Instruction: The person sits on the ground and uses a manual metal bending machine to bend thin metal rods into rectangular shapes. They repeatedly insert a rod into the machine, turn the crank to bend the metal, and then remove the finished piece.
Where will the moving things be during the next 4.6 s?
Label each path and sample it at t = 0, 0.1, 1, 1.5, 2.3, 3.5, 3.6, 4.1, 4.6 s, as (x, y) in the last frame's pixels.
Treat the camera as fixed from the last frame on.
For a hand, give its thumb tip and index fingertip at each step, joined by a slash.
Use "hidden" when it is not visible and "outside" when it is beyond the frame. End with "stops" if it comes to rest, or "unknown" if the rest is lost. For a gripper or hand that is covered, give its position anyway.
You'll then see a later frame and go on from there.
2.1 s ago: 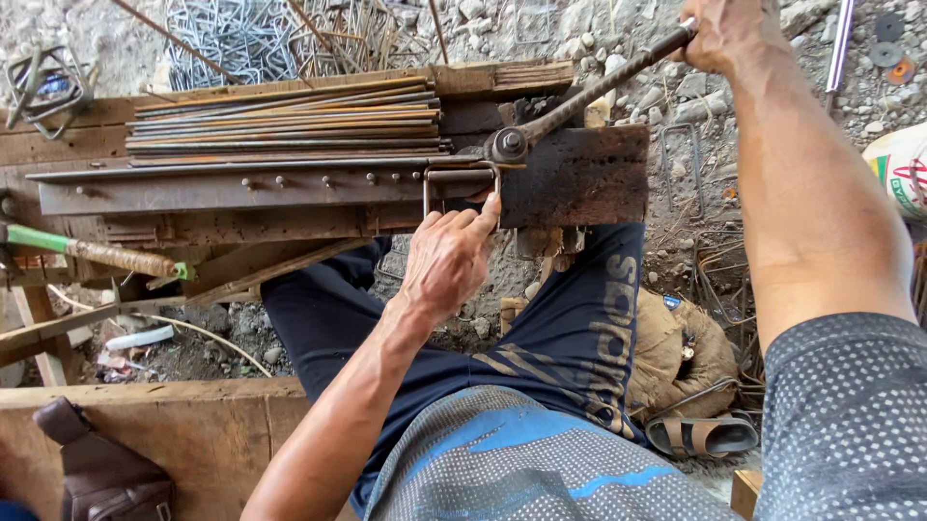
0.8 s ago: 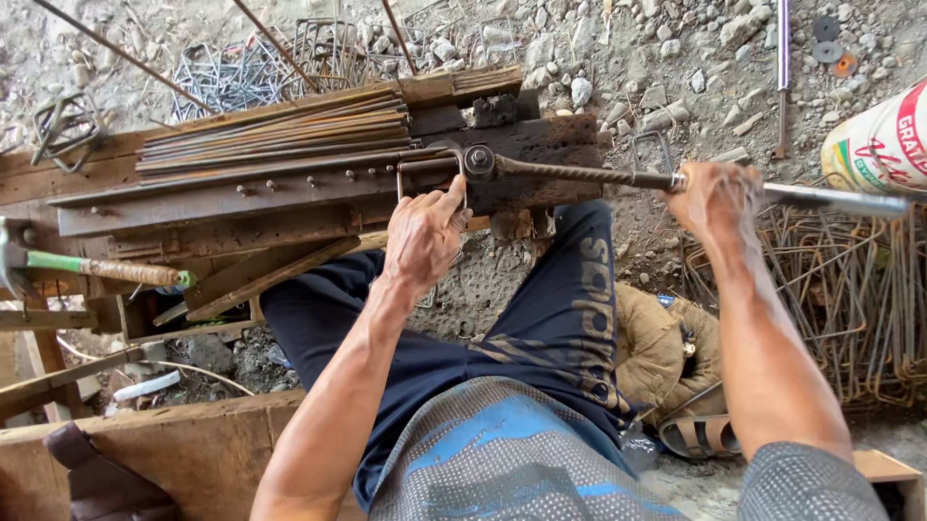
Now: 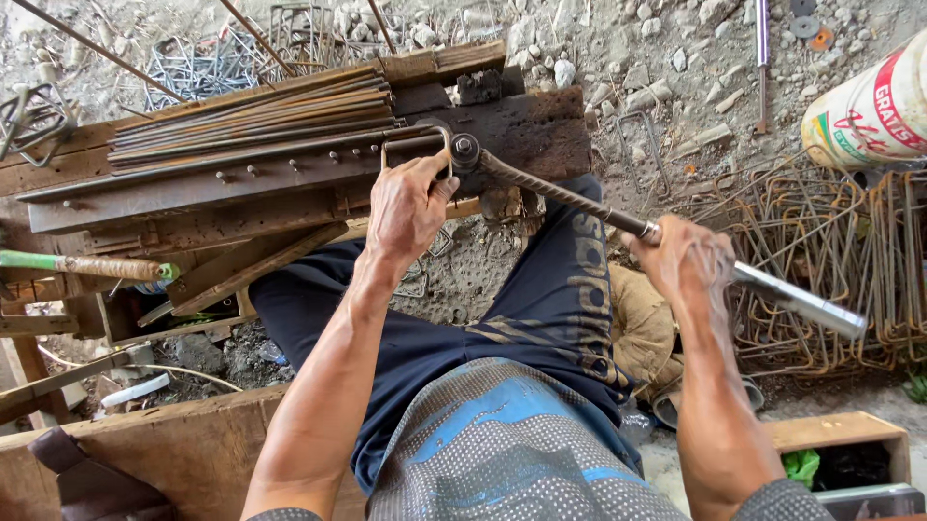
long metal bender lever handle: (645, 232) (632, 253) (660, 165) (660, 164) (659, 166) (660, 137) (661, 135) (658, 187) (654, 206)
rod bent into a small rectangle: (416, 149) (413, 146) (419, 131) (425, 136) (401, 113) (417, 165) stops
left hand: (458, 174)/(453, 149) (456, 172)/(451, 147) (446, 133)/(446, 140) (439, 149)/(443, 151) (356, 106)/(360, 100) (378, 198)/(396, 193) (385, 207)/(399, 200) (444, 200)/(446, 194) (447, 201)/(447, 198)
right hand: (630, 239)/(657, 251) (623, 260)/(647, 277) (645, 162)/(673, 176) (653, 169)/(676, 182) (648, 162)/(673, 177) (645, 144)/(675, 151) (645, 146)/(673, 148) (644, 182)/(669, 206) (636, 212)/(665, 224)

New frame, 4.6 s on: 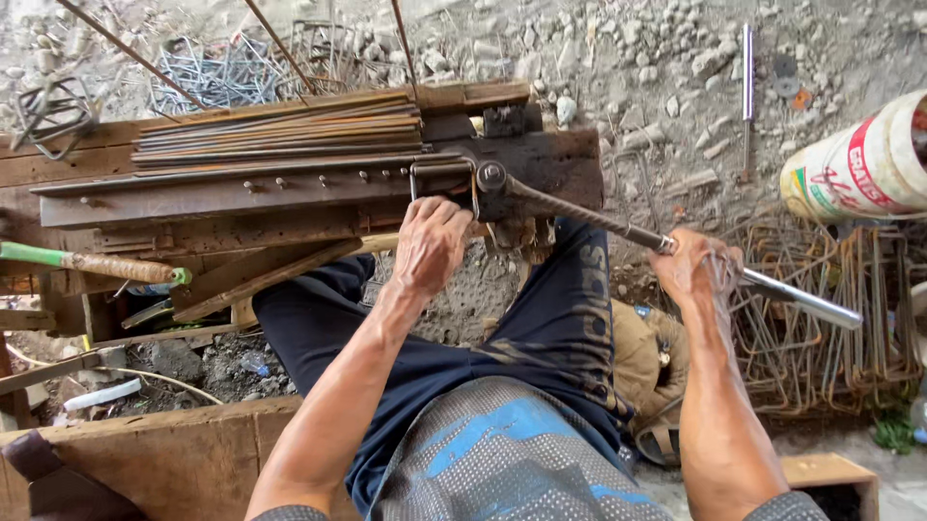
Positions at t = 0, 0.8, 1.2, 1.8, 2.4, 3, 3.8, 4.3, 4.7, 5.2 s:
long metal bender lever handle: (660, 243) (660, 206) (680, 223) (657, 214) (662, 207) (668, 211) (657, 174) (611, 65) stops
rod bent into a small rectangle: (443, 187) (402, 122) (58, 172) outside hidden hidden hidden hidden hidden hidden
thin straight metal rod: hidden hidden hidden hidden hidden hidden (364, 210) (432, 224) (448, 226) (462, 225)
left hand: (468, 224)/(468, 221) (398, 131)/(398, 117) (72, 190)/(72, 194) outside (176, 146)/(166, 127) (274, 154)/(264, 133) (361, 208)/(366, 202) (423, 207)/(426, 206) (436, 207)/(444, 204) (457, 221)/(464, 211)
right hand: (644, 248)/(670, 261) (650, 205)/(666, 207) (674, 224)/(692, 238) (664, 201)/(684, 210) (661, 213)/(678, 217) (658, 204)/(683, 224) (643, 196)/(664, 149) (465, 288)/(443, 280) (473, 289)/(449, 271) (473, 291)/(457, 270)

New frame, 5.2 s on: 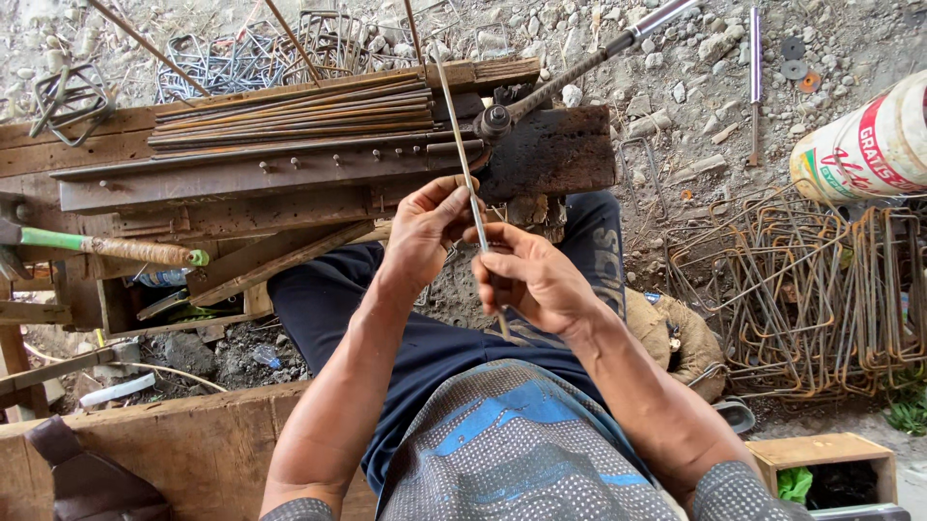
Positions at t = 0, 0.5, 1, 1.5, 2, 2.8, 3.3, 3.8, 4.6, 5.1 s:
thin straight metal rod: (471, 192) (491, 134) (481, 138) (475, 138) (474, 141) (475, 139) (468, 140) (476, 138) (595, 88) (579, 164)
left hand: (465, 190)/(472, 181) (428, 154)/(427, 122) (435, 152)/(438, 137) (432, 148)/(438, 143) (431, 149)/(437, 144) (431, 149)/(437, 146) (430, 149)/(437, 148) (432, 146)/(439, 145) (441, 159)/(434, 123) (552, 231)/(551, 229)
right hand: (484, 255)/(467, 236) (614, 133)/(613, 134) (586, 127)/(603, 135) (584, 136)/(601, 149) (588, 121)/(604, 144) (585, 125)/(605, 151) (577, 142)/(595, 156) (593, 129)/(603, 143) (648, 110)/(648, 126) (576, 192)/(561, 197)

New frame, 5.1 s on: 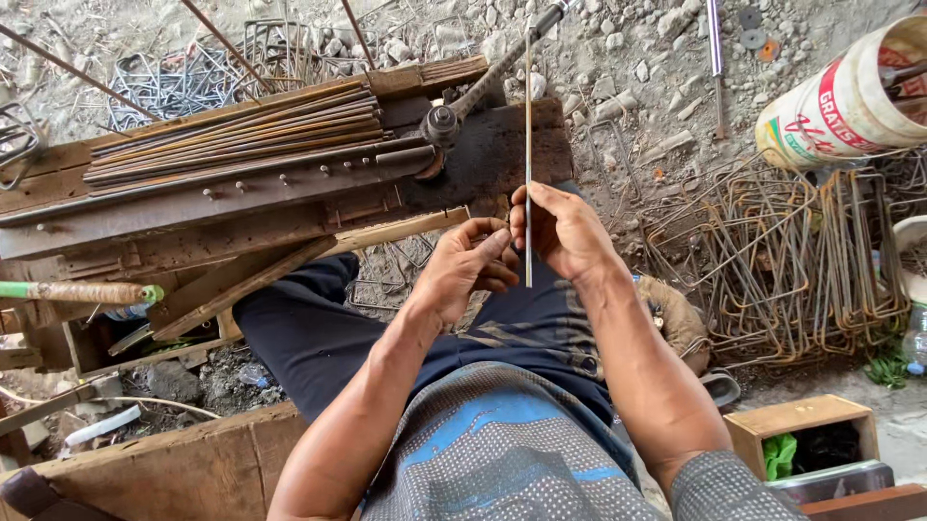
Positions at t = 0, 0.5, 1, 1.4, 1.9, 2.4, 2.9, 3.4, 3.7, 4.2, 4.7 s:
long metal bender lever handle: (550, 19) (550, 19) (550, 19) (550, 19) (550, 19) (550, 19) (550, 19) (550, 19) (550, 19) (559, 17) (580, 29)
thin straight metal rod: (529, 159) (521, 153) (398, 194) (343, 166) (326, 162) stops
left hand: (507, 231)/(507, 227) (523, 252)/(523, 241) (409, 210)/(404, 186) (319, 171)/(315, 170) (298, 171)/(289, 156) (306, 170)/(295, 159) (300, 170)/(296, 158) (300, 171)/(297, 157) (298, 169)/(297, 155) (301, 162)/(299, 153) (301, 160)/(300, 153)
right hand: (528, 188)/(514, 194) (521, 171)/(510, 183) (494, 197)/(483, 202) (484, 142)/(483, 137) (463, 135)/(464, 133) (470, 145)/(467, 138) (457, 145)/(455, 138) (457, 147)/(455, 140) (466, 136)/(461, 130) (584, 24)/(552, 0) (591, 22)/(600, 25)

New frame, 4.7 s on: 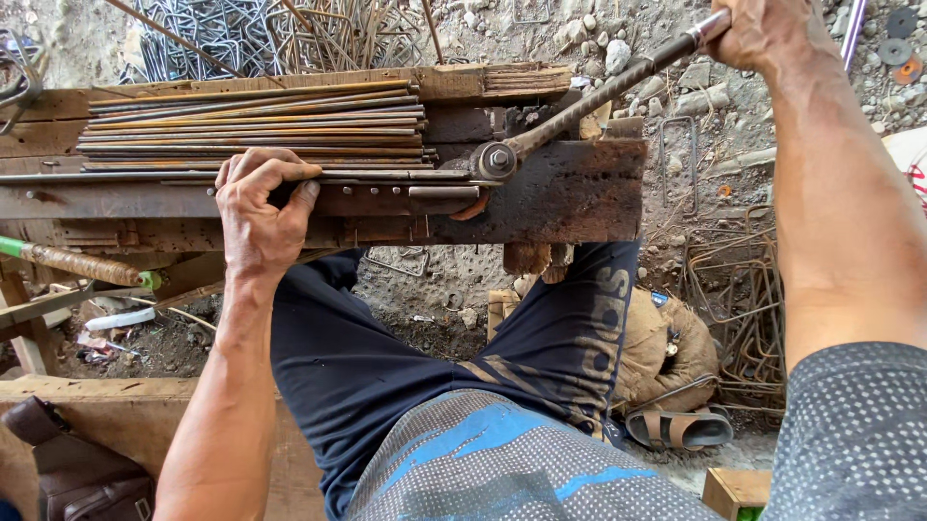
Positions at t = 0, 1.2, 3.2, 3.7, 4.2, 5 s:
long metal bender lever handle: (698, 35) (714, 259) (674, 35) stops
thin straight metal rod: (350, 181) (345, 188) (349, 179) (453, 175) (658, 178) (549, 184)
left hand: (319, 179)/(318, 173) (318, 189)/(320, 177) (296, 178)/(307, 180) (418, 265)/(426, 247) (476, 295)/(487, 276) (335, 242)/(340, 228)
right hand: (715, 29)/(726, 37) (701, 278)/(741, 302) unknown

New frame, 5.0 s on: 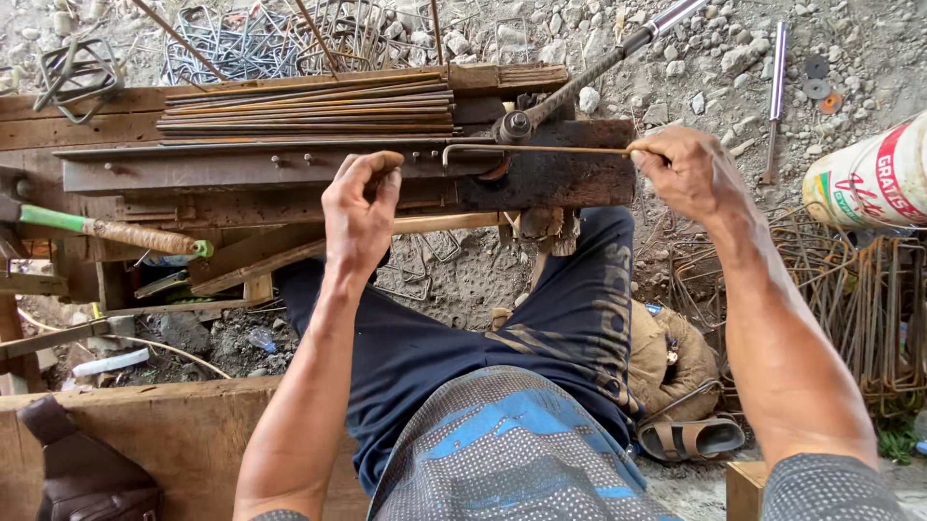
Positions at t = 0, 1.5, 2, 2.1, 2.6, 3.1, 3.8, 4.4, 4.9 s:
long metal bender lever handle: (639, 38) (639, 38) (648, 40) (653, 45) (660, 62) (693, 128) (697, 246) (698, 221) (686, 267)
thin straight metal rod: (558, 149) (547, 144) (562, 141) (561, 143) (569, 150) (546, 193) (511, 227) (506, 236) (501, 235)
left hand: (396, 174)/(401, 161) (445, 160)/(444, 148) (444, 158)/(445, 146) (443, 158)/(444, 145) (443, 160)/(443, 148) (446, 166)/(445, 154) (515, 292)/(530, 279) (517, 328)/(523, 316) (501, 330)/(507, 318)
right hand: (639, 154)/(632, 158) (618, 100)/(617, 93) (657, 50)/(645, 30) (658, 48)/(660, 42) (652, 81)/(680, 70) (677, 134)/(717, 142) (685, 253)/(708, 266) (696, 224)/(715, 233) (683, 274)/(702, 284)

